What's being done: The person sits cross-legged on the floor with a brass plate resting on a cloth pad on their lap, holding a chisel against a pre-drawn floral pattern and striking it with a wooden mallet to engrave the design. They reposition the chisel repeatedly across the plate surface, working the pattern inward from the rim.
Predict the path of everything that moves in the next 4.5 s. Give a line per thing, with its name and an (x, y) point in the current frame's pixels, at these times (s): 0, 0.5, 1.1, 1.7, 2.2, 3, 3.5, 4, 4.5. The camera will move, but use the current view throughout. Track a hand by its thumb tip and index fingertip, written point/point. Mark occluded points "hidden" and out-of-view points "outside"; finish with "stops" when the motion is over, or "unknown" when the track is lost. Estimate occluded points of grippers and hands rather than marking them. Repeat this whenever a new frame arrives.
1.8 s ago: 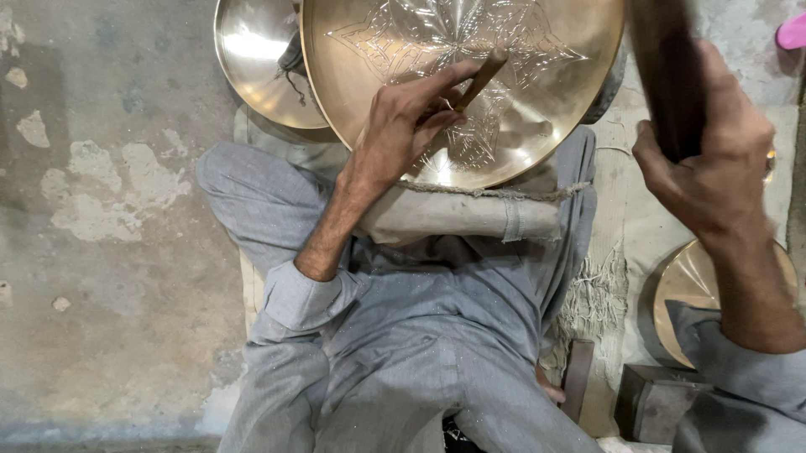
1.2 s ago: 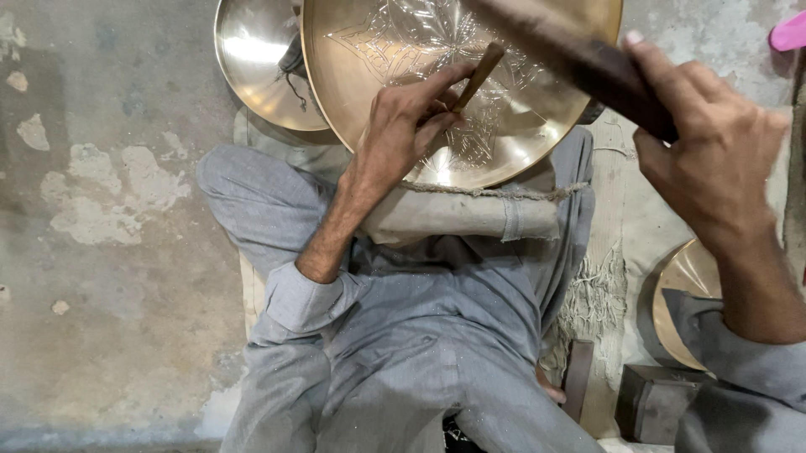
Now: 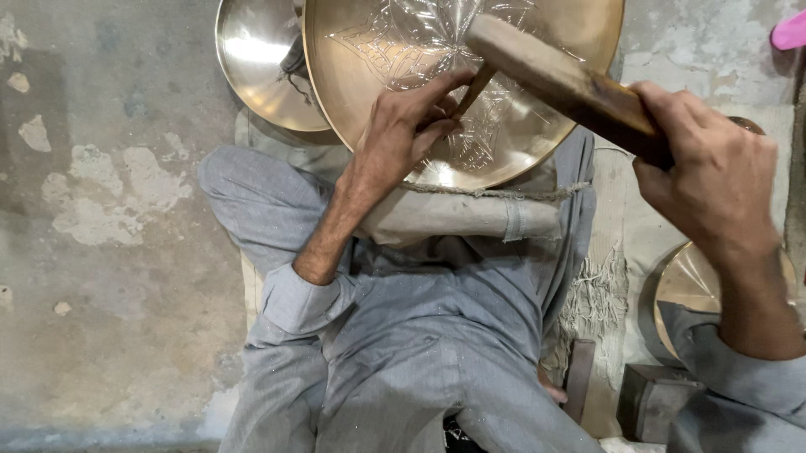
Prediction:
small engraving chisel: (474, 89) (498, 103) (503, 147) (503, 118) (506, 142) (502, 122) (449, 81) (476, 105) (488, 120)
wooden mallet stick: (577, 92) (580, 119) (606, 207) (592, 172) (607, 195) (621, 165) (656, 107) (677, 148) (658, 102)
left hand: (459, 122)/(473, 70) (464, 131)/(492, 89) (469, 143)/(493, 140) (468, 128)/(502, 111) (472, 134)/(510, 133) (466, 127)/(499, 106) (447, 107)/(456, 62) (455, 131)/(481, 90) (455, 140)/(488, 109)
right hand: (638, 148)/(641, 90) (613, 187)/(629, 143) (585, 213)/(611, 200) (591, 217)/(607, 191) (586, 206)/(602, 195) (595, 200)/(612, 181) (615, 183)/(654, 144) (586, 183)/(618, 143) (614, 175)/(645, 134)

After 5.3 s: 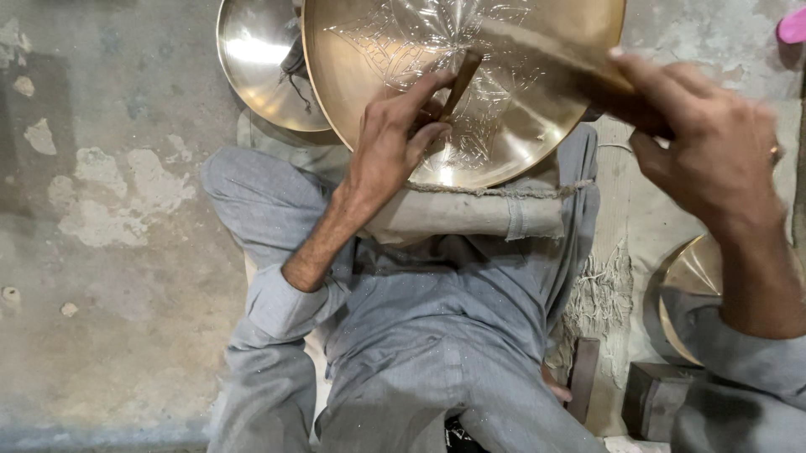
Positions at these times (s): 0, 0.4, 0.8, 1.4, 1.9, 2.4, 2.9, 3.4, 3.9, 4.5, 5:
small engraving chisel: (460, 86) (451, 85) (462, 91) (469, 99) (476, 98) (481, 111) (496, 120) (502, 143) (498, 151) (459, 85) (468, 93)
wooden mallet stick: (586, 79) (602, 51) (571, 72) (582, 105) (597, 108) (576, 126) (576, 149) (585, 193) (576, 196) (612, 134) (650, 70)
left hand: (448, 124)/(451, 73) (448, 124)/(443, 71) (448, 131)/(452, 78) (447, 139)/(459, 85) (456, 136)/(468, 83) (457, 144)/(478, 93) (460, 143)/(489, 110) (468, 164)/(497, 128) (459, 156)/(491, 142) (450, 131)/(454, 79) (451, 131)/(459, 81)
right hand: (633, 120)/(642, 57) (638, 112)/(640, 42) (647, 128)/(630, 61) (620, 147)/(634, 74) (605, 186)/(640, 121) (621, 180)/(640, 124) (599, 206)/(619, 165) (584, 229)/(596, 198) (582, 231)/(597, 212) (614, 218)/(653, 166) (653, 146)/(668, 80)

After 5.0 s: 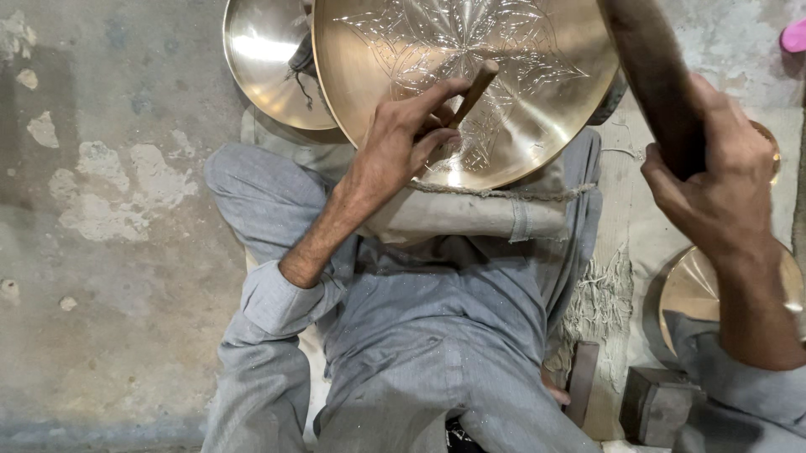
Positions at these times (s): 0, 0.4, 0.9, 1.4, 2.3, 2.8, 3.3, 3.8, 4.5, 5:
small engraving chisel: (472, 94) (471, 97) (476, 101) (479, 101) (484, 111) (497, 138) (497, 173) (497, 133) (501, 168) (499, 168)
wooden mallet stick: (655, 76) (597, 74) (579, 94) (580, 117) (668, 96) (647, 194) (585, 251) (569, 231) (592, 250) (600, 253)
left hand: (455, 133)/(464, 83) (457, 135)/(468, 86) (454, 137)/(466, 89) (459, 140)/(471, 87) (458, 150)/(475, 99) (456, 156)/(487, 127) (455, 172)/(493, 159) (462, 152)/(496, 122) (461, 162)/(497, 154) (463, 161)/(496, 153)
right hand: (655, 152)/(672, 86) (649, 131)/(646, 61) (649, 142)/(643, 81) (638, 169)/(628, 107) (634, 177)/(661, 113) (581, 246)/(613, 209) (525, 283)/(555, 268) (525, 290)/(567, 255) (523, 290)/(552, 267) (523, 287)/(550, 267)

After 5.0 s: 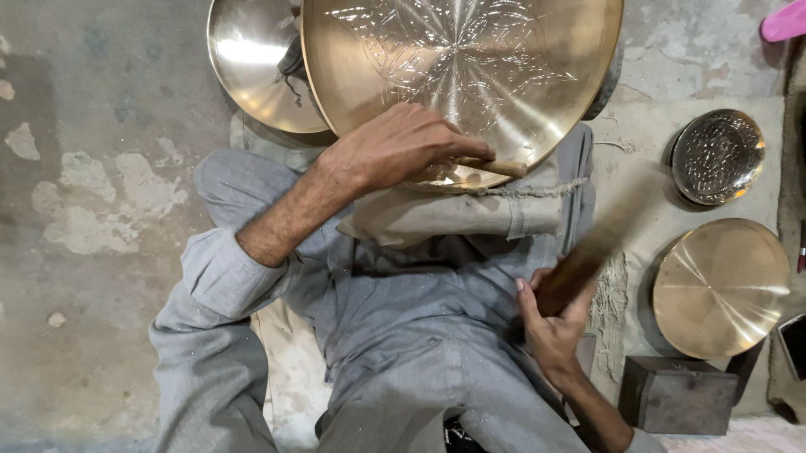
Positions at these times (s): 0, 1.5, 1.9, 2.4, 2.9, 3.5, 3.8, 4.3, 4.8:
small engraving chisel: (491, 165) (444, 93) (436, 90) (461, 111) (467, 113) (436, 94) (420, 93) (413, 96) (414, 96)
wooden mallet stick: (594, 245) (623, 54) (556, 79) (593, 91) (629, 80) (569, 73) (551, 49) (544, 46) (544, 47)
left hand: (455, 160)/(488, 150) (433, 133)/(437, 85) (432, 132)/(427, 82) (437, 148)/(456, 95) (440, 151)/(457, 97) (432, 135)/(428, 79) (427, 133)/(411, 84) stops
right hand: (519, 282)/(545, 261) (621, 115)/(628, 33) (626, 136)/(593, 57) (616, 158)/(642, 94) (624, 161)/(639, 91) (620, 119)/(596, 50) (614, 76)/(581, 16) (609, 68)/(572, 7) (615, 70)/(577, 4)

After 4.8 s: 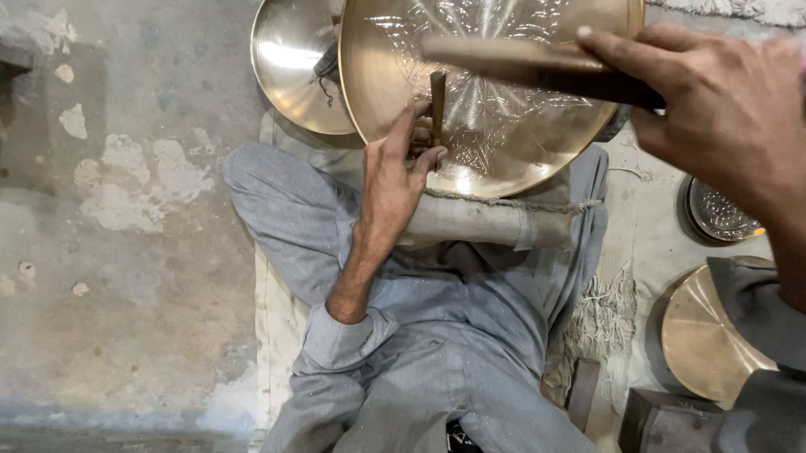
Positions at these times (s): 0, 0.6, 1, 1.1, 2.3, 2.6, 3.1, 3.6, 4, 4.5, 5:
small engraving chisel: (437, 108) (415, 101) (450, 83) (458, 80) (483, 91) (485, 91) (477, 85) (480, 90) (457, 91) (420, 115) (420, 116)
wooden mallet stick: (567, 70) (647, 70) (697, 99) (675, 92) (595, 75) (596, 71) (601, 75) (619, 84) (622, 43) (522, 46) (513, 54)
left hand: (445, 149)/(431, 97) (425, 126)/(413, 85) (458, 118)/(449, 69) (461, 118)/(456, 70) (468, 120)/(478, 79) (468, 122)/(478, 78) (464, 124)/(467, 76) (463, 125)/(468, 76) (455, 121)/(450, 81) (447, 130)/(411, 91) (448, 127)/(411, 101)
right hand: (635, 97)/(602, 32) (632, 112)/(646, 42) (574, 175)/(590, 137) (589, 172)/(608, 123) (670, 121)/(661, 41) (665, 117)/(661, 44) (672, 128)/(668, 61) (665, 126)/(653, 47) (664, 100)/(652, 21) (615, 41)/outside (615, 34)/outside

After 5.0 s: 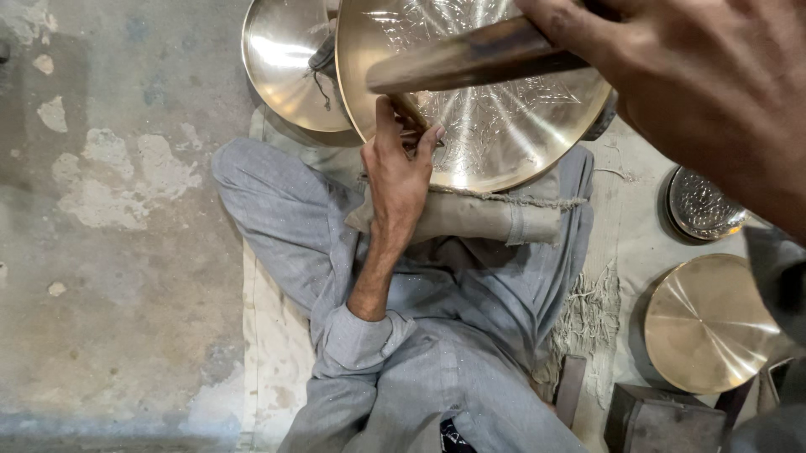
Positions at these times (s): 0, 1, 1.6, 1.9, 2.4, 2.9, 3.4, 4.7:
small engraving chisel: (411, 116) (420, 108) (448, 91) (457, 89) (482, 99) (430, 98) (439, 101) (471, 104)
wooden mallet stick: (504, 53) (558, 22) (558, 61) (573, 55) (597, 80) (576, 72) (584, 63) (585, 85)
left hand: (438, 127)/(402, 100) (443, 124)/(416, 98) (453, 123)/(444, 80) (447, 121)/(448, 75) (459, 137)/(473, 88) (444, 127)/(428, 84) (448, 132)/(433, 88) (457, 139)/(466, 92)
right hand: (601, 36)/outside (620, 42)/(593, 9) (649, 78)/(630, 21) (647, 100)/(640, 42) (633, 129)/(642, 70) (637, 118)/(621, 51) (639, 81)/(613, 21) (638, 129)/(641, 69)

